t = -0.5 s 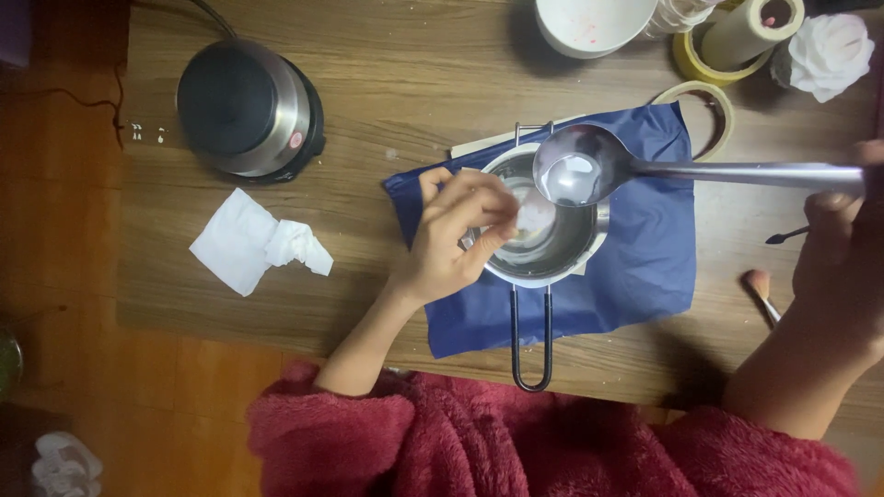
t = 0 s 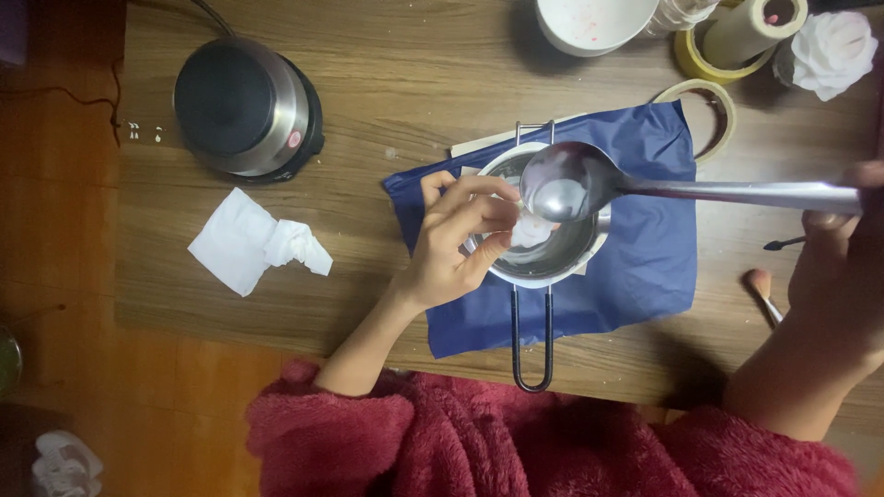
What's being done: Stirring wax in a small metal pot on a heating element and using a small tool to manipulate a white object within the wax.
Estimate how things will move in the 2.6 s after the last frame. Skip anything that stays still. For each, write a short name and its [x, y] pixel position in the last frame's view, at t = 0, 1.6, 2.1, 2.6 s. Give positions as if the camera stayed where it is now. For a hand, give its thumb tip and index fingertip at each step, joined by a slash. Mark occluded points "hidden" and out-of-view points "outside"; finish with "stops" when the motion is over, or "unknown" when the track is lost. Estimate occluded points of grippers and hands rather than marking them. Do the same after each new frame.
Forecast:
metal ladle: [666, 188] [659, 198] [679, 189] [647, 224]
small white wax petal: [530, 229] [526, 232] [526, 246] [521, 259]
right hand: [839, 202]/[843, 182] [830, 213]/[840, 197] [857, 221]/[839, 259] [804, 217]/[824, 219]

